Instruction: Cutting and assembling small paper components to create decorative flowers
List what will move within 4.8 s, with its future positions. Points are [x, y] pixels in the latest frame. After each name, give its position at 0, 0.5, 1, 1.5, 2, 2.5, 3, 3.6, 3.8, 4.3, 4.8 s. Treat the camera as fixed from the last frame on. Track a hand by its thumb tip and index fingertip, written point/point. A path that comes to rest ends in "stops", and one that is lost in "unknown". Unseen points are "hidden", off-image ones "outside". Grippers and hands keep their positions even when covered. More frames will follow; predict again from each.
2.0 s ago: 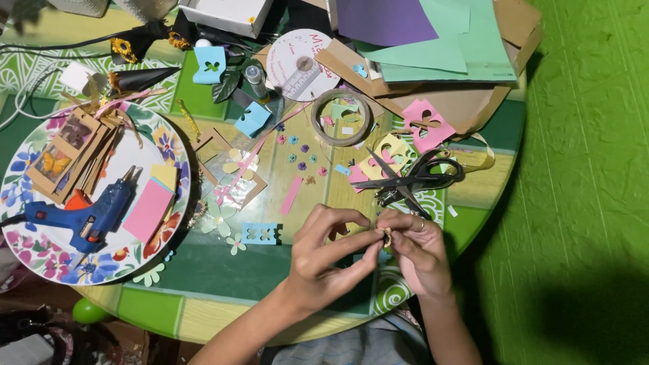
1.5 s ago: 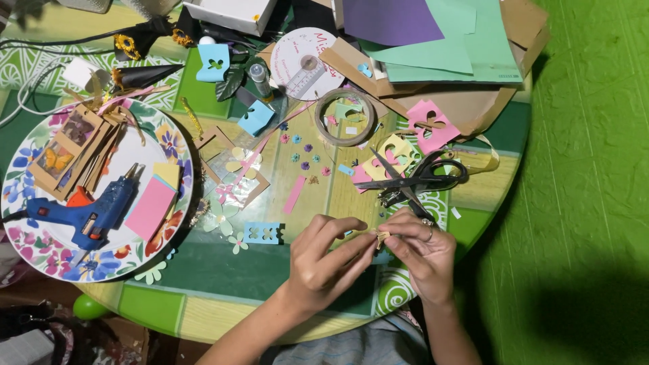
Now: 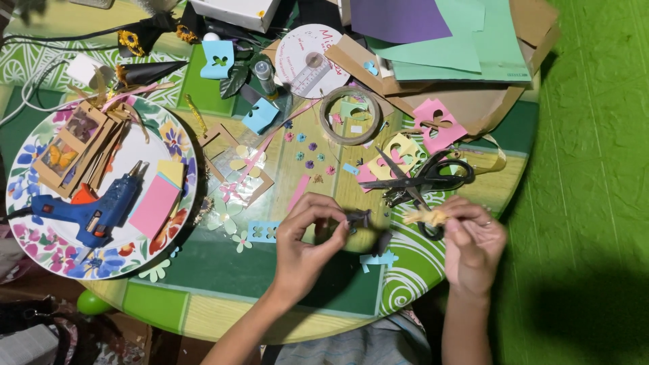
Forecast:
yellow fringed paper strip: [424, 217] [360, 239] [360, 239] [360, 239] [360, 239] [360, 239] [360, 239] [360, 239] [360, 239] [360, 239] [356, 233]
small black paper roll: [358, 218] [364, 219] [374, 238] [378, 243] [378, 242] [381, 238] [380, 235] [389, 225] [375, 232] [378, 182] [381, 137]
left hand: [346, 222]/[347, 224] [352, 223]/[353, 222] [369, 242]/[368, 237] [377, 245]/[376, 239] [385, 251]/[377, 239] [371, 239]/[374, 239] [370, 232]/[374, 238] [377, 237]/[374, 215] [378, 239]/[377, 220] [323, 245]/[322, 231] [351, 246]/[346, 240]
right hand: [445, 228]/[450, 218] [384, 230]/[378, 218] [386, 243]/[387, 234] [383, 243]/[380, 234] [387, 244]/[388, 237] [396, 235]/[399, 221] [389, 240]/[390, 225] [397, 226]/[385, 218] [383, 236]/[380, 226] [417, 212]/[420, 205] [365, 246]/[357, 221]

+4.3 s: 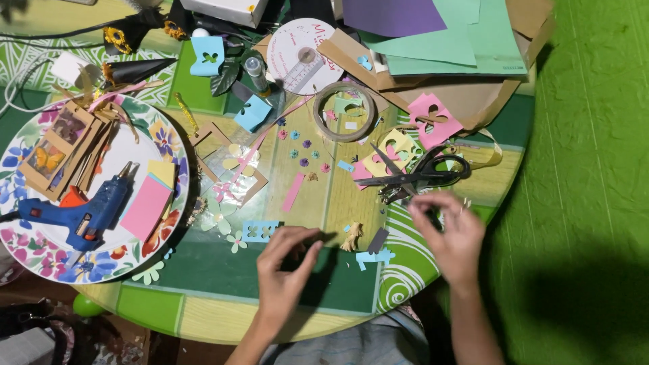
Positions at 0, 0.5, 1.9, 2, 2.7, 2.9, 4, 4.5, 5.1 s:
yellow fringed paper strip: [352, 237] [352, 233] [376, 243] [379, 235] [359, 205] [348, 198] [376, 208] [357, 207] [357, 197]
small black paper roll: [375, 179] [378, 133] stops
left hand: [320, 244]/[319, 230] [348, 245]/[343, 239] [380, 257]/[370, 239] [379, 246]/[373, 233] [357, 204]/[359, 199] [344, 197]/[347, 196] [346, 202]/[352, 195] [364, 223]/[359, 196] [356, 215]/[360, 207]
right hand: [414, 210]/[417, 202] [362, 245]/[354, 219] [376, 240]/[379, 234] [381, 233]/[380, 226] [377, 218]/[366, 211] [376, 217]/[366, 205] [391, 205]/[386, 197] [373, 211]/[372, 198] [378, 228]/[370, 220]

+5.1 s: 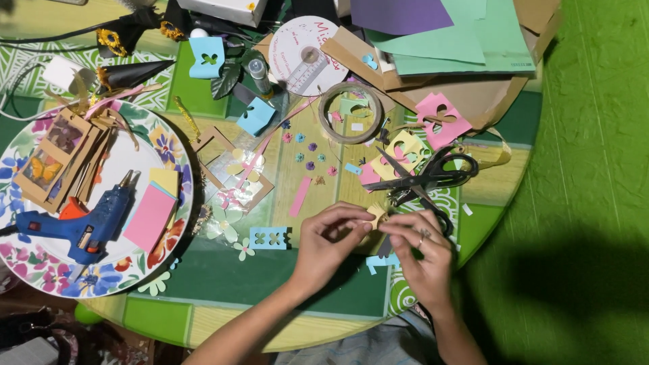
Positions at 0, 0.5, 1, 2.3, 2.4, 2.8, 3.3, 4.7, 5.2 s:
yellow fringed paper strip: [376, 214] [385, 225] [379, 219] [366, 218] [367, 218] [368, 214] [367, 213] [367, 209] [359, 206]
left hand: [369, 225]/[373, 218] [375, 234]/[382, 221] [379, 230]/[374, 208] [365, 223]/[365, 201] [367, 226]/[364, 198] [369, 227]/[365, 194] [373, 231]/[367, 196] [370, 234]/[366, 199] [365, 233]/[357, 190]
right hand: [392, 238]/[382, 228] [390, 214]/[386, 201] [389, 211]/[387, 195] [378, 239]/[378, 235] [377, 238]/[378, 237] [383, 236]/[379, 232] [380, 237]/[378, 237] [450, 223]/[454, 184] [451, 210]/[450, 179]

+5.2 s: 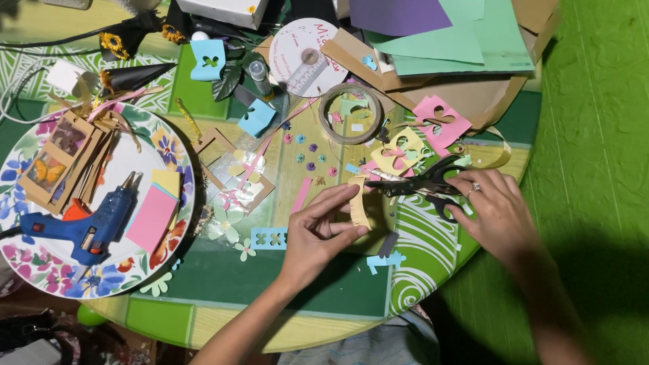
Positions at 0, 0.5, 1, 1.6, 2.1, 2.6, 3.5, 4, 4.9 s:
yellow fringed paper strip: [358, 206] [359, 206] [374, 220] [404, 220] [406, 227] [401, 224] [408, 221] [407, 223] [415, 228]
black-handled scissors: [420, 185] [427, 189] [455, 271] [433, 298] [430, 291] [424, 289] stops
left hand: [363, 233]/[355, 190] [362, 229]/[358, 191] [373, 249]/[370, 199] [408, 257]/[404, 208] [408, 251]/[410, 211] [402, 245]/[379, 245] [402, 236]/[402, 216] [400, 235]/[401, 212] [412, 242]/[404, 193]
right hand: [450, 210]/[449, 179] [457, 215]/[452, 193] [457, 323]/[433, 290] [433, 332]/[408, 284] [427, 322]/[405, 284] [424, 326]/[399, 290] [416, 317]/[400, 294] [416, 318]/[408, 306] [413, 315]/[397, 289]

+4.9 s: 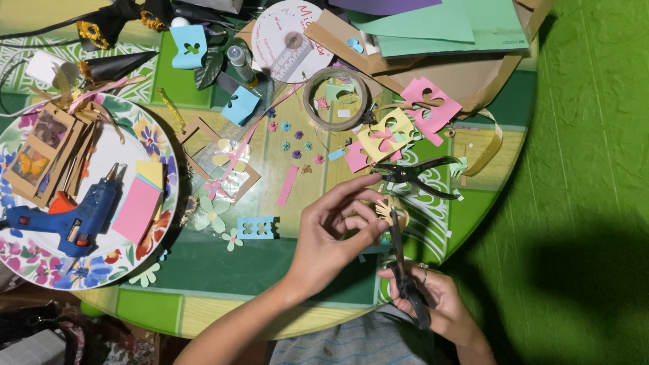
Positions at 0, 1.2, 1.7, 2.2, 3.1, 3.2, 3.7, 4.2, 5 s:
yellow fringed paper strip: [389, 213] [379, 219] [376, 221] [372, 218] [382, 234] [389, 245] [382, 248] [385, 238] [384, 231]
black-handled scissors: [403, 272] [409, 269] [408, 269] [404, 267] [444, 202] [442, 207] [440, 217] [446, 227] [451, 229]
left hand: [386, 227]/[378, 177] [372, 232]/[373, 207] [379, 226]/[369, 233] [372, 222]/[361, 233] [381, 238]/[387, 233] [383, 245]/[390, 245] [373, 237]/[385, 230] [360, 245]/[385, 227] [386, 242]/[385, 207]
right hand: [395, 302]/[381, 276] [412, 302]/[386, 276] [404, 300]/[386, 274] [402, 294]/[389, 275] [430, 245]/[408, 230] [431, 250]/[405, 236] [397, 255]/[397, 249] [412, 258]/[403, 240] [400, 252]/[400, 241]

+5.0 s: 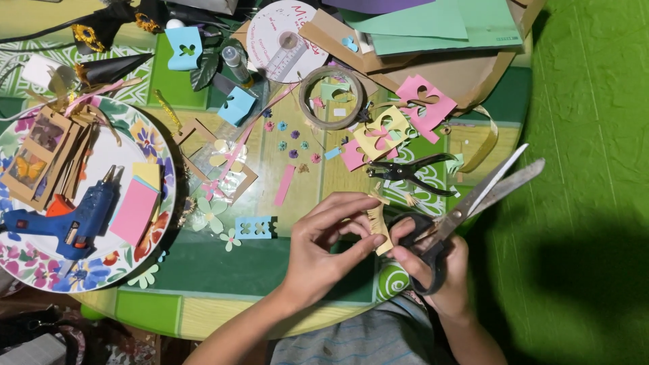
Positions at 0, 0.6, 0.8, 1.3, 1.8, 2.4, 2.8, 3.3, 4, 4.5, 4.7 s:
black-handled scissors: [446, 225] [396, 291] [397, 289] [397, 286] stops
left hand: [381, 238]/[379, 203] [375, 233]/[370, 203] [374, 234]/[372, 203] [376, 232]/[370, 197] [377, 232]/[365, 196] [372, 219]/[364, 199] [370, 221]/[364, 207] [376, 222]/[372, 206] [369, 211]/[370, 215] [374, 215]/[374, 219] [375, 214]/[374, 217]
right hand: [396, 249]/[396, 238] [410, 346]/[374, 295] [403, 336]/[371, 290] [393, 324]/[370, 283] [389, 309]/[371, 284] [392, 310]/[372, 285] [388, 316]/[371, 284] [387, 308]/[373, 280] [384, 314]/[370, 281] [388, 307]/[372, 276] [390, 306]/[372, 276]

